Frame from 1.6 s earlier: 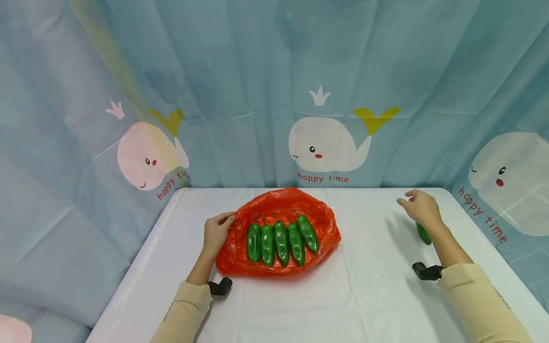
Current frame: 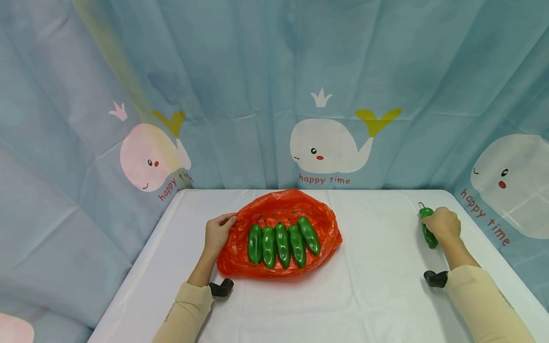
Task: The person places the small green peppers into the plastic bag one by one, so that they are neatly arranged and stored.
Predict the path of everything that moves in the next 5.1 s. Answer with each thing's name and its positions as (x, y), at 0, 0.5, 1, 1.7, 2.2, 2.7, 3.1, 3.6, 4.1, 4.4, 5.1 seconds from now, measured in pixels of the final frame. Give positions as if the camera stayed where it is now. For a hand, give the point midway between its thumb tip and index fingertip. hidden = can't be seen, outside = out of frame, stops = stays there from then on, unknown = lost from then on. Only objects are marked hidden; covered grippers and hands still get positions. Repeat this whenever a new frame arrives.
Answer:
small green pepper: (429, 228) (430, 228) (427, 224) (413, 210) (405, 200) (396, 195) (389, 190) (380, 186) (367, 184) (358, 183) (330, 190)
right hand: (431, 223) (432, 224) (428, 220) (414, 203) (405, 194) (395, 186) (387, 182) (377, 177) (364, 176) (355, 176) (326, 184)

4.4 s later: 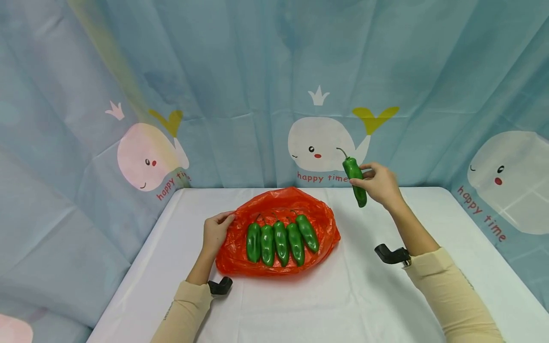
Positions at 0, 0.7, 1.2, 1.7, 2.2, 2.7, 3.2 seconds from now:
small green pepper: (355, 181) (328, 189) (313, 197) (308, 213) (313, 220) (315, 223) hidden
right hand: (353, 175) (323, 182) (306, 193) (301, 209) (306, 216) (308, 220) unknown

